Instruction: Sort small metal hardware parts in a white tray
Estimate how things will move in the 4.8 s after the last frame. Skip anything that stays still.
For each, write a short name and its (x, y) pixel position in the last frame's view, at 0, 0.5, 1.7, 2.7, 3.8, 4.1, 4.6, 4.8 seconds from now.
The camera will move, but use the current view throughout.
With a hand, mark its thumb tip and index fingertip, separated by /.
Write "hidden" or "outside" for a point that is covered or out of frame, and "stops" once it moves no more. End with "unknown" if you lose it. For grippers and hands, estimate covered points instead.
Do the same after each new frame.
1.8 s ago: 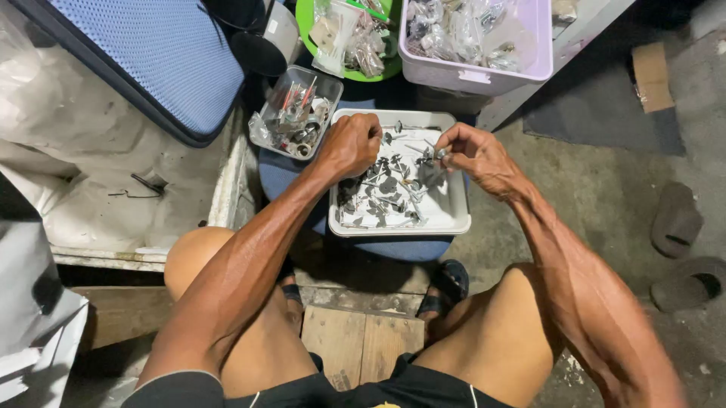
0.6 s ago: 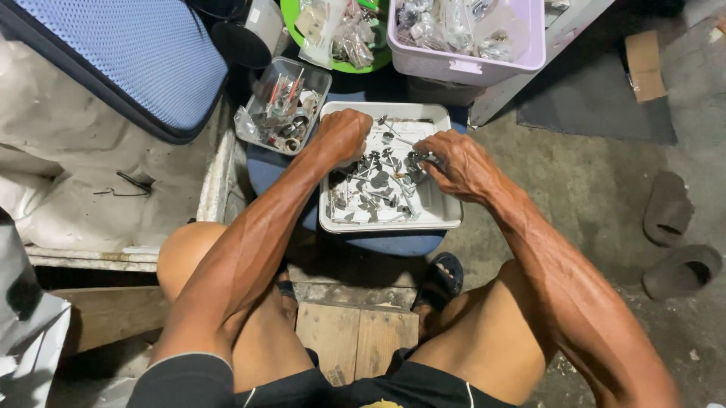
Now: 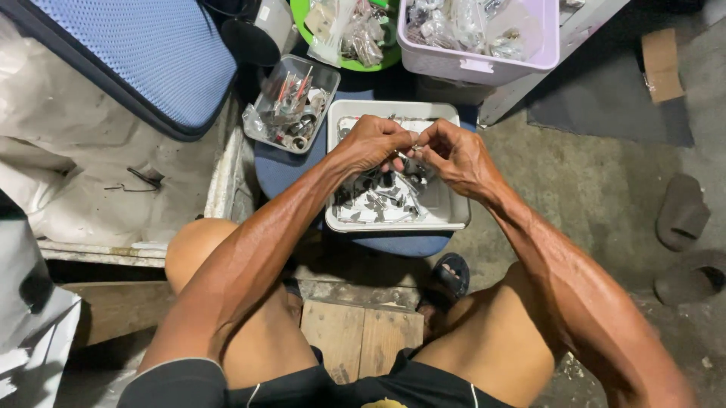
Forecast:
left hand: (416, 140)/(413, 146) (379, 179)/(378, 181) (408, 161)/(412, 159) (395, 157)/(391, 162) (402, 150)/(401, 154) (407, 152)/(409, 155) (366, 133)/(368, 142) (382, 156)/(383, 161)
right hand: (423, 153)/(419, 145) (424, 167)/(419, 156) (410, 170)/(411, 156) (421, 184)/(422, 177) (429, 163)/(424, 148) (415, 163)/(404, 150) (407, 201)/(397, 194) (404, 189)/(399, 188)

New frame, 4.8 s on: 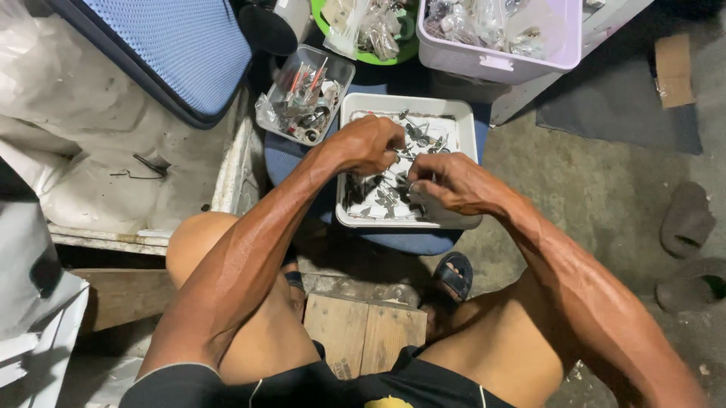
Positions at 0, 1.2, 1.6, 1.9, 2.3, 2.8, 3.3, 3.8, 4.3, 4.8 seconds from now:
left hand: (395, 152)/(396, 156) (435, 143)/(428, 136) (398, 112)/(402, 106) (368, 141)/(370, 147) (390, 143)/(396, 142) (424, 145)/(430, 147) (421, 150)/(424, 155) (372, 127)/(374, 131) (371, 129)/(375, 129) (390, 125)/(386, 128)
right hand: (417, 186)/(412, 185) (432, 149)/(438, 137) (467, 149)/(465, 138) (437, 165)/(433, 160) (432, 155)/(424, 143) (430, 158)/(431, 148) (434, 167)/(438, 163) (461, 173)/(454, 167) (437, 172)/(436, 161) (447, 152)/(443, 142)

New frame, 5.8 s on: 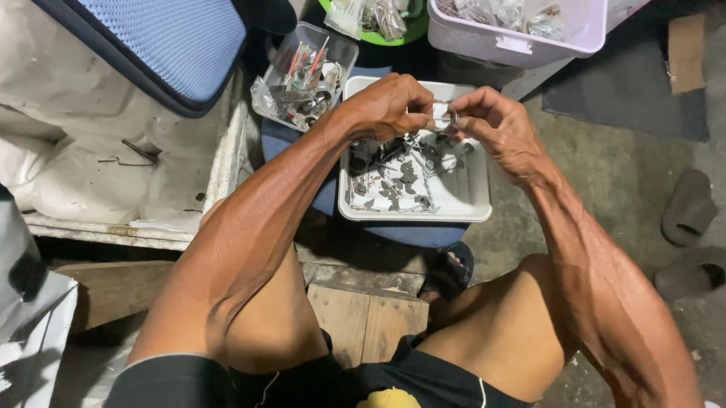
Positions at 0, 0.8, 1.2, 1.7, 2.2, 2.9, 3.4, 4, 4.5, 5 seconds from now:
left hand: (431, 124)/(421, 129) (428, 116)/(416, 122) (426, 104)/(427, 111) (402, 131)/(394, 141) (407, 175)/(405, 173) (421, 132)/(421, 128) (419, 133)/(422, 132) (438, 133)/(432, 135) (389, 146)/(392, 146) (380, 130)/(384, 129)
right hand: (457, 121)/(454, 110) (443, 116)/(447, 116) (436, 130)/(446, 127) (444, 154)/(453, 152) (450, 158)/(450, 152) (448, 148)/(451, 150) (443, 149)/(446, 147) (434, 138)/(449, 137) (440, 184)/(433, 171) (445, 164)/(445, 155)

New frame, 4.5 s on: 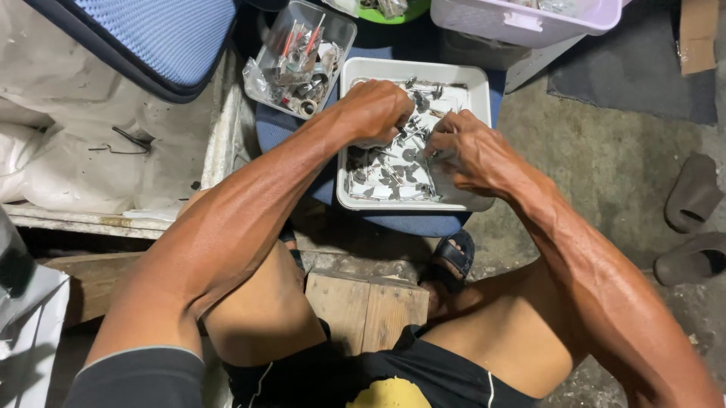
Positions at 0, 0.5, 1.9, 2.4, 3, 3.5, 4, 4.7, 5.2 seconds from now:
left hand: (390, 132)/(393, 131) (381, 115)/(384, 114) (420, 104)/(415, 105) (416, 105)/(418, 105) (436, 103)/(436, 106) (398, 115)/(398, 113) (379, 95)/(394, 100) (384, 118)/(386, 116) (387, 129)/(387, 124)
right hand: (444, 170)/(436, 157) (449, 149)/(448, 140) (450, 129)/(443, 127) (450, 126)/(441, 125) (454, 115)/(454, 115) (437, 130)/(431, 115) (435, 126)/(429, 129) (449, 155)/(434, 134) (445, 179)/(438, 176)

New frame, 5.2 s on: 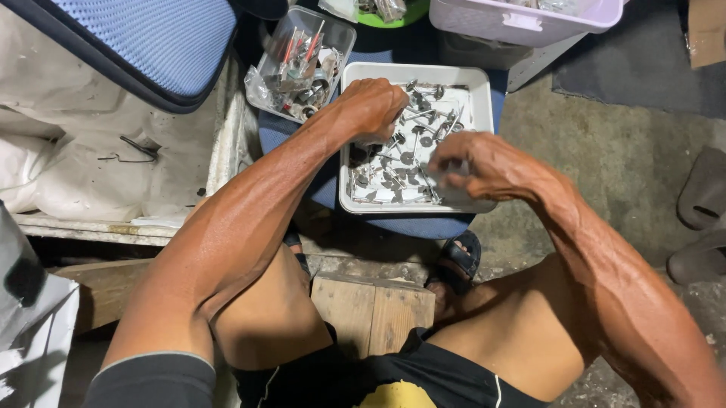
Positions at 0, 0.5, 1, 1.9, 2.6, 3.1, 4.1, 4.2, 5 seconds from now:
small metal pin with round head: hidden (425, 127) (449, 116) (437, 128) hidden hidden hidden hidden hidden
left hand: (387, 131)/(387, 126) (420, 128)/(411, 127) (430, 123)/(421, 132) (421, 107)/(420, 113) (369, 93)/(383, 111) (376, 105)/(390, 106) (437, 114)/(434, 115) (436, 114)/(433, 118) (383, 96)/(394, 109)
right hand: (445, 180)/(438, 177) (446, 163)/(443, 164) (462, 121)/(465, 113) (441, 126)/(455, 125) (452, 129)/(458, 127) (449, 134)/(447, 133) (437, 123)/(438, 111) (439, 122)/(446, 125) (437, 154)/(411, 143)

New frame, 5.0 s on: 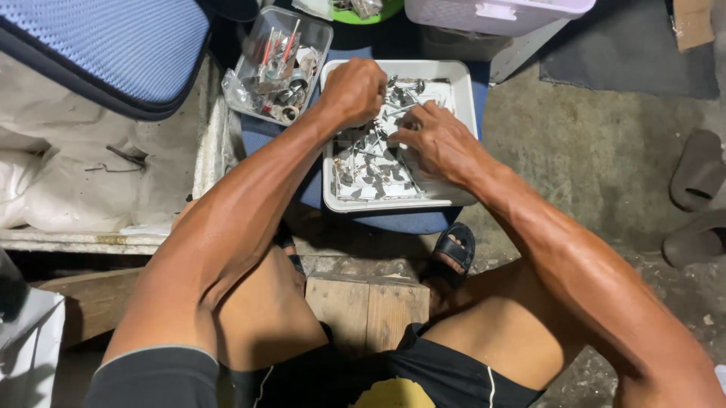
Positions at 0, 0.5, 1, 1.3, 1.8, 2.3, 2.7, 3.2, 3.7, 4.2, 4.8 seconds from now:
small metal pin with round head: hidden hidden hidden hidden hidden hidden hidden hidden (427, 80) (422, 88) (408, 91)
left hand: (366, 93)/(377, 105) (388, 96)/(387, 93) (391, 99)/(400, 101) (397, 99)/(404, 101) (397, 98)/(401, 96) (408, 92)/(407, 86) (363, 97)/(375, 93) (360, 99)/(368, 113) (394, 95)/(391, 99) (400, 96)/(397, 100) (401, 89)/(402, 93)
right hand: (421, 148)/(394, 138) (417, 104)/(420, 103) (417, 104)/(416, 116) (419, 105)/(419, 112) (416, 98)/(420, 109) (415, 105)/(416, 85) (445, 92)/(442, 75) (407, 128)/(403, 121) (423, 89)/(427, 86) (420, 97)/(421, 96) (424, 92)/(402, 73)

